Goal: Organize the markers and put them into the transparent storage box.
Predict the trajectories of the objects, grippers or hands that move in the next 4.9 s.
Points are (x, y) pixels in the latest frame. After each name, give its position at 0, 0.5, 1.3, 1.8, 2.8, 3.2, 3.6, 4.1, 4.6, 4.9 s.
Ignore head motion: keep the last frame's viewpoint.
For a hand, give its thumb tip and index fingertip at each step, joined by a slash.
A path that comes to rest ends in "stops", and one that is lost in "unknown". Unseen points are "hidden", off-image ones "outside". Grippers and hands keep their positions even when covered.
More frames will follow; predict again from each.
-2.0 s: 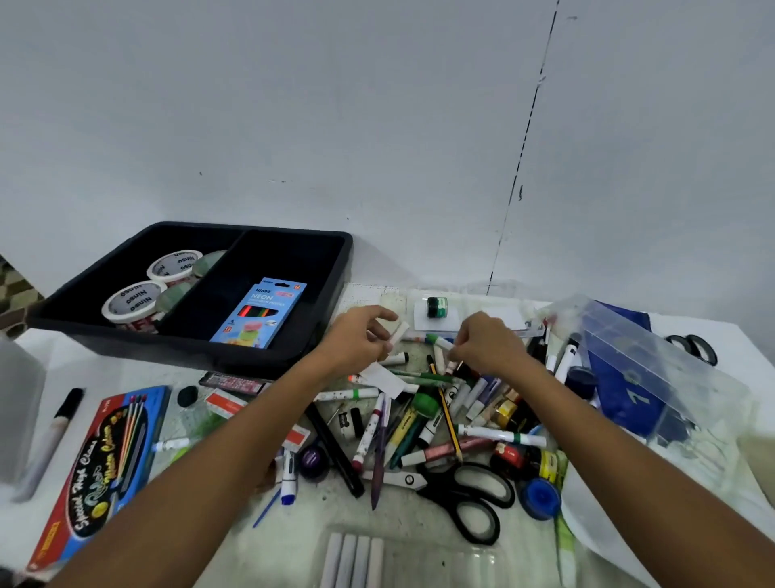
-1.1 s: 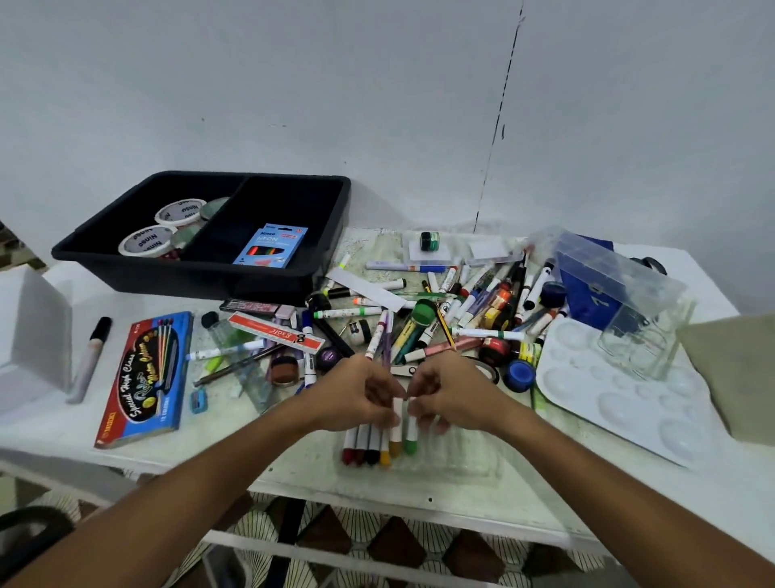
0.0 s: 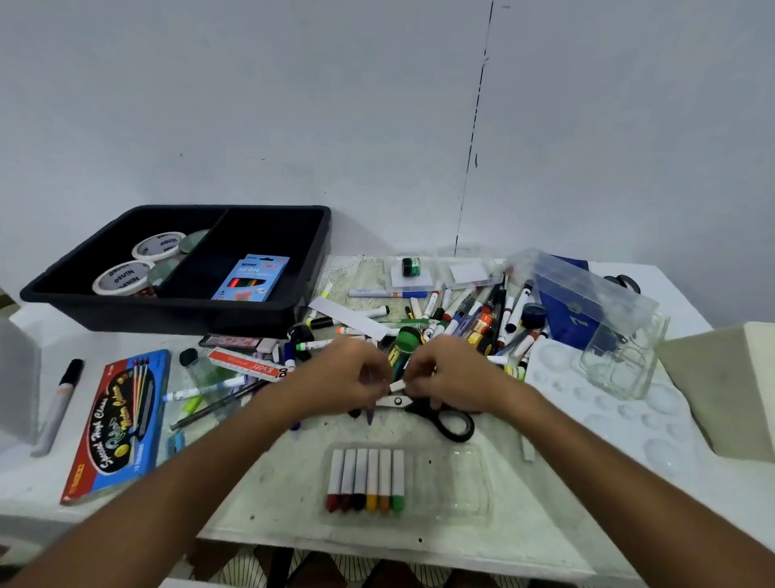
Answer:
pale peach crayon with white wrapper: hidden (416, 310) (417, 309) (397, 300) (396, 339) (404, 417) (409, 469) (409, 484) stops
dark green crayon with white wrapper: hidden hidden hidden hidden (445, 325) (430, 395) (425, 454) (422, 484) stops
left hand: (386, 383)/(392, 382) (408, 306)/(423, 300) (410, 307)/(415, 300) (395, 301)/(398, 295) (388, 339)/(394, 315) (401, 408)/(402, 392) (412, 452)/(416, 436) (415, 465)/(417, 453) (422, 392)/(418, 387) (439, 324)/(435, 319)
right hand: (407, 384)/(404, 387) (454, 325)/(441, 319) (440, 328)/(440, 318) (433, 340)/(438, 324) (445, 331)/(446, 330) (428, 401)/(420, 375) (426, 456)/(422, 431) (426, 477)/(426, 466) (443, 402)/(441, 403) (532, 318)/(522, 313)

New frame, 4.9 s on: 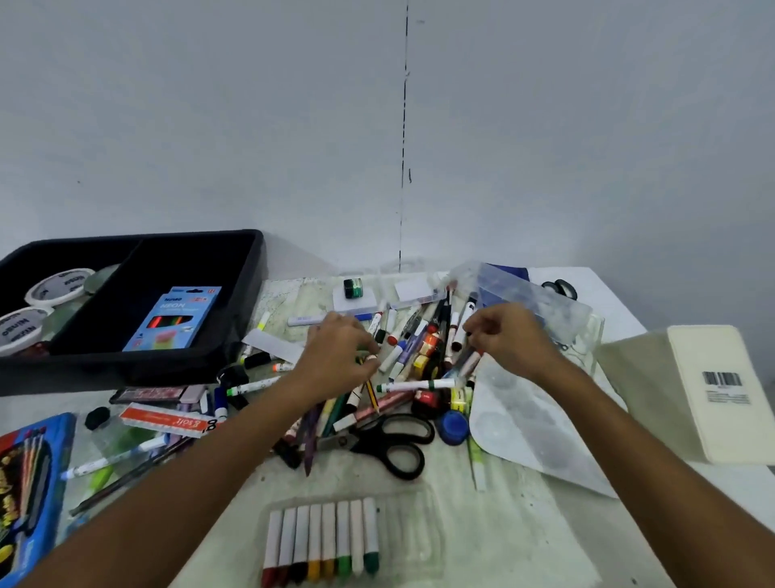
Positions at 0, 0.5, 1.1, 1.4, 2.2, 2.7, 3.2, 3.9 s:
blue crayon with white wrapper: hidden hidden (400, 339) (396, 334) (374, 464) (385, 543) (389, 554) (390, 555)
orange crayon with white wrapper: hidden (481, 358) (469, 365) (481, 344) (412, 448) (403, 518) (402, 540) (403, 547)
left hand: (382, 354)/(378, 348) (399, 354)/(388, 354) (398, 341)/(391, 337) (392, 334)/(391, 328) (376, 442)/(373, 430) (389, 505)/(383, 492) (392, 510)/(387, 499) (396, 512)/(388, 497)
right hand: (476, 339)/(465, 335) (465, 360)/(475, 348) (459, 373)/(477, 352) (471, 353)/(482, 342) (410, 448)/(403, 438) (396, 506)/(403, 481) (401, 519)/(399, 495) (391, 513)/(395, 503)

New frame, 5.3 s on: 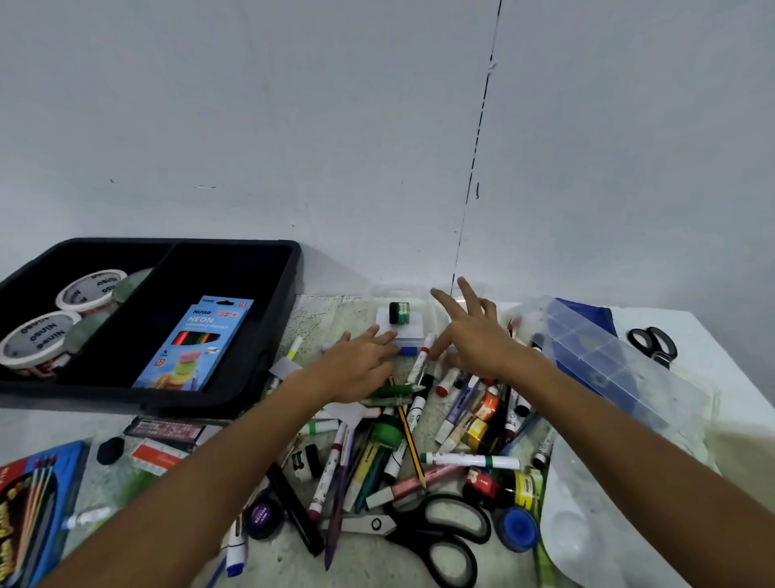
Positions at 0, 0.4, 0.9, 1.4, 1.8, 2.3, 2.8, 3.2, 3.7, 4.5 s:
violet crayon with white wrapper: hidden hidden (436, 319) (448, 383) (492, 403) (467, 400) (453, 416) (451, 460) outside outside
yellow crayon with white wrapper: hidden hidden hidden hidden hidden hidden hidden (523, 438) outside outside
left hand: (392, 358)/(400, 341) (391, 346)/(401, 340) (435, 319)/(435, 319) (431, 354)/(433, 357) (473, 374)/(474, 380) (453, 373)/(452, 378) (438, 381)/(437, 386) (442, 421)/(440, 427) outside outside
right hand: (447, 358)/(427, 354) (440, 363)/(431, 361) (447, 321)/(449, 316) (488, 349)/(478, 342) (555, 423)/(533, 411) (532, 406)/(515, 402) (522, 419)/(514, 409) (524, 436)/(526, 429) outside/(476, 583) outside

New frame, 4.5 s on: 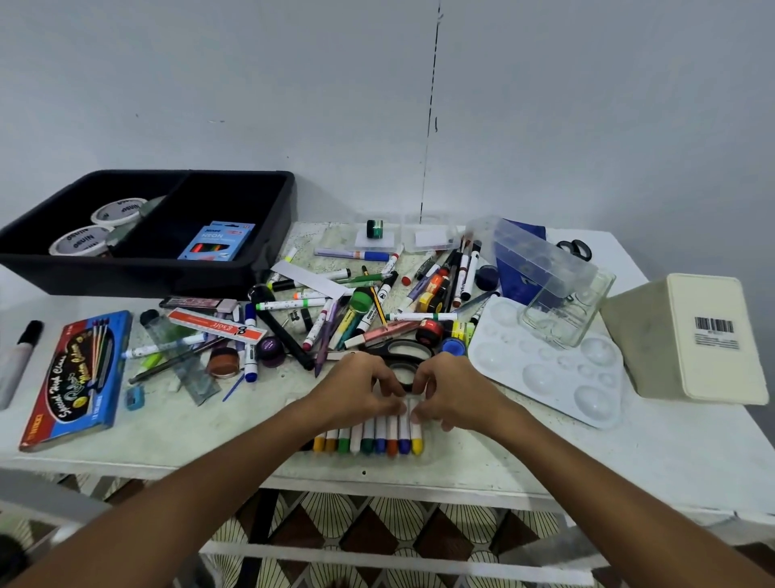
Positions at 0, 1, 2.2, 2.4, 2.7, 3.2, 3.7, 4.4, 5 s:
light green crayon with white wrapper: (344, 440) (344, 440) hidden hidden hidden hidden (247, 423) hidden hidden
pale peach crayon with white wrapper: (356, 439) (356, 439) hidden hidden hidden hidden (260, 421) hidden hidden
dark green crayon with white wrapper: (368, 436) (368, 436) hidden hidden hidden hidden (270, 420) (255, 407) hidden
blue crayon with white wrapper: (380, 435) (380, 435) hidden hidden hidden hidden hidden (270, 404) hidden
orange crayon with white wrapper: (392, 435) (392, 435) hidden hidden hidden hidden hidden (281, 403) hidden
violet crayon with white wrapper: (404, 430) (401, 426) hidden hidden hidden hidden hidden (277, 407) hidden
yellow crayon with white wrapper: (415, 428) (412, 428) hidden hidden hidden hidden hidden (289, 405) hidden
clear plastic crayon tray: (354, 438) (354, 438) (333, 425) (313, 429) (299, 420) (287, 422) (268, 417) (282, 403) hidden
red and blue crayon box: (79, 377) (79, 377) (126, 424) (134, 432) (150, 429) (156, 427) (170, 427) (166, 425) (162, 414)
left hand: (409, 406)/(408, 393) (179, 384)/(189, 364) (107, 493)/(154, 393) (131, 491)/(169, 393) (166, 477)/(179, 394) (182, 470)/(187, 393) (202, 465)/(207, 391) (205, 456)/(204, 385) (201, 431)/(193, 368)
right hand: (411, 417)/(416, 393) (287, 388)/(295, 374) (231, 474)/(246, 402) (220, 485)/(224, 417) (212, 460)/(217, 398) (205, 470)/(212, 396) (216, 469)/(226, 380) (275, 440)/(280, 368) (257, 404)/(226, 390)

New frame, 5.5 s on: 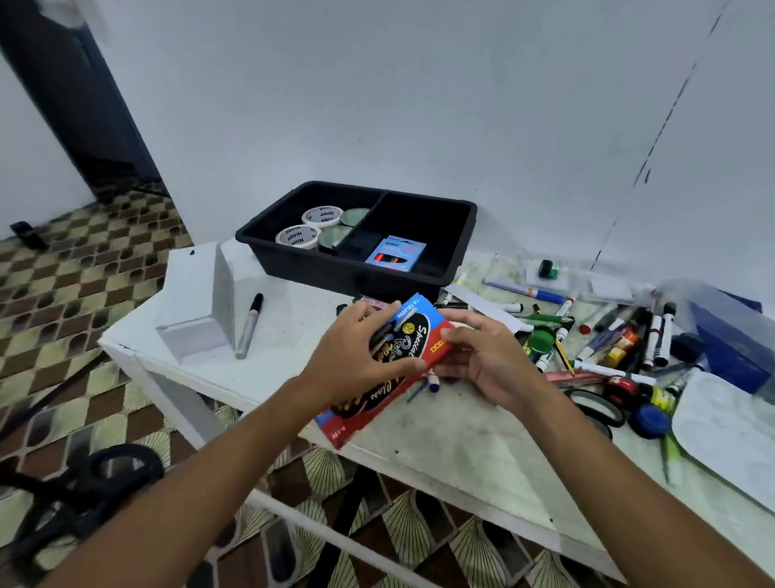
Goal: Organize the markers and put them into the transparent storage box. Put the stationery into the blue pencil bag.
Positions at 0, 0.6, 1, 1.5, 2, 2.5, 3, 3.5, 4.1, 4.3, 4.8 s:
red and blue crayon box: (384, 367) (393, 217) (417, 252) (427, 259) (428, 262) (432, 256) stops
transparent compartment storage box: (724, 321) (724, 321) (724, 321) (724, 321) (724, 321) (724, 321) (731, 326) (737, 297) (572, 261) (565, 264) (592, 269)
left hand: (422, 361)/(398, 298) (383, 240)/(381, 200) (411, 269)/(413, 237) (414, 282)/(417, 247) (411, 281)/(415, 255) (491, 232)/(493, 221) (686, 313)/(700, 280) (711, 295)/(723, 249) (569, 268)/(552, 235) (555, 269)/(548, 236) (583, 271)/(572, 246)
right hand: (439, 335)/(431, 319) (451, 225)/(454, 211) (446, 259)/(449, 241) (445, 258)/(448, 245) (447, 257)/(448, 246) (524, 272)/(526, 260) (753, 344)/outside (762, 318)/outside (603, 277)/(601, 241) (596, 276)/(592, 244) (632, 273)/(628, 256)

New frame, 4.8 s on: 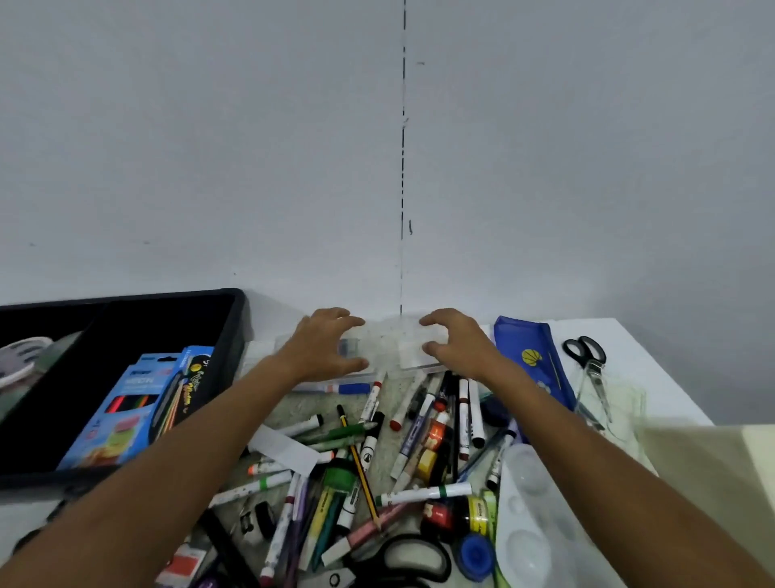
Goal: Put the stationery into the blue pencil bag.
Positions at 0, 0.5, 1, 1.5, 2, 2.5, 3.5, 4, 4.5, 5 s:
transparent compartment storage box: (387, 347) (351, 363) stops
blue pencil bag: (532, 361) (528, 382) (526, 359) (502, 319) (473, 319) (332, 422) outside outside outside outside
yellow and black striped pencil: (360, 468) (360, 468) (360, 468) (360, 468) (360, 468) (360, 468) (360, 468) (360, 468) (362, 477) (388, 410)
left hand: (373, 361)/(364, 320) (525, 378)/(510, 345) (509, 359)/(509, 311) (489, 312)/(483, 267) (425, 346)/(408, 320) (244, 492)/(244, 461) outside outside (287, 554)/(278, 529) (302, 472)/(299, 453)
right hand: (426, 343)/(420, 319) (553, 378)/(551, 360) (548, 360)/(546, 336) (532, 317)/(551, 303) (481, 339)/(498, 328) (408, 376)/(415, 360) outside outside (362, 506)/(385, 481) (407, 390)/(417, 400)

